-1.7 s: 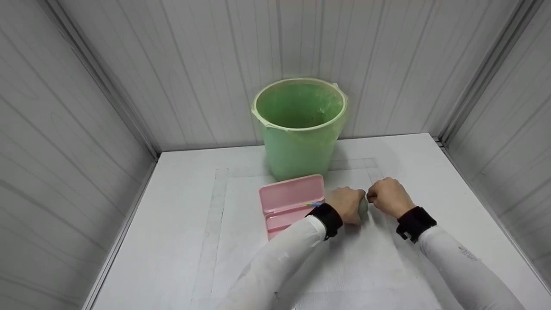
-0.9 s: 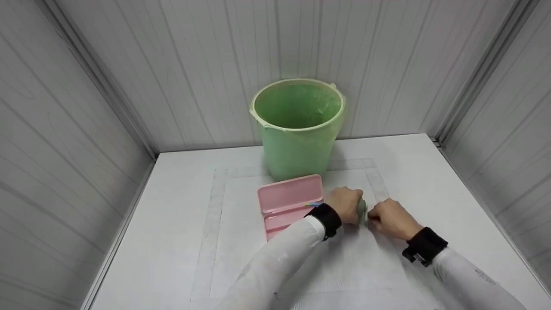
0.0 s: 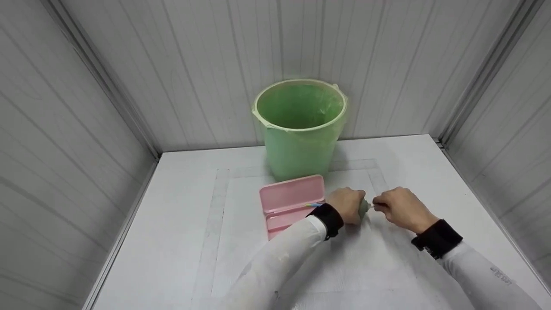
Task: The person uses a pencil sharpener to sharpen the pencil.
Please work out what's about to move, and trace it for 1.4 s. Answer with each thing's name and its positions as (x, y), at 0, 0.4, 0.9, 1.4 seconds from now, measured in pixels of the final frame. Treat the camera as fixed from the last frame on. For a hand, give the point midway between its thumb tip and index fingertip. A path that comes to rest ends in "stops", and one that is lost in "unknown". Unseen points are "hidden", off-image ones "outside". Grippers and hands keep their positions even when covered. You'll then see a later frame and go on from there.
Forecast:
right hand: (371, 206) (367, 193) (366, 212) (369, 221)

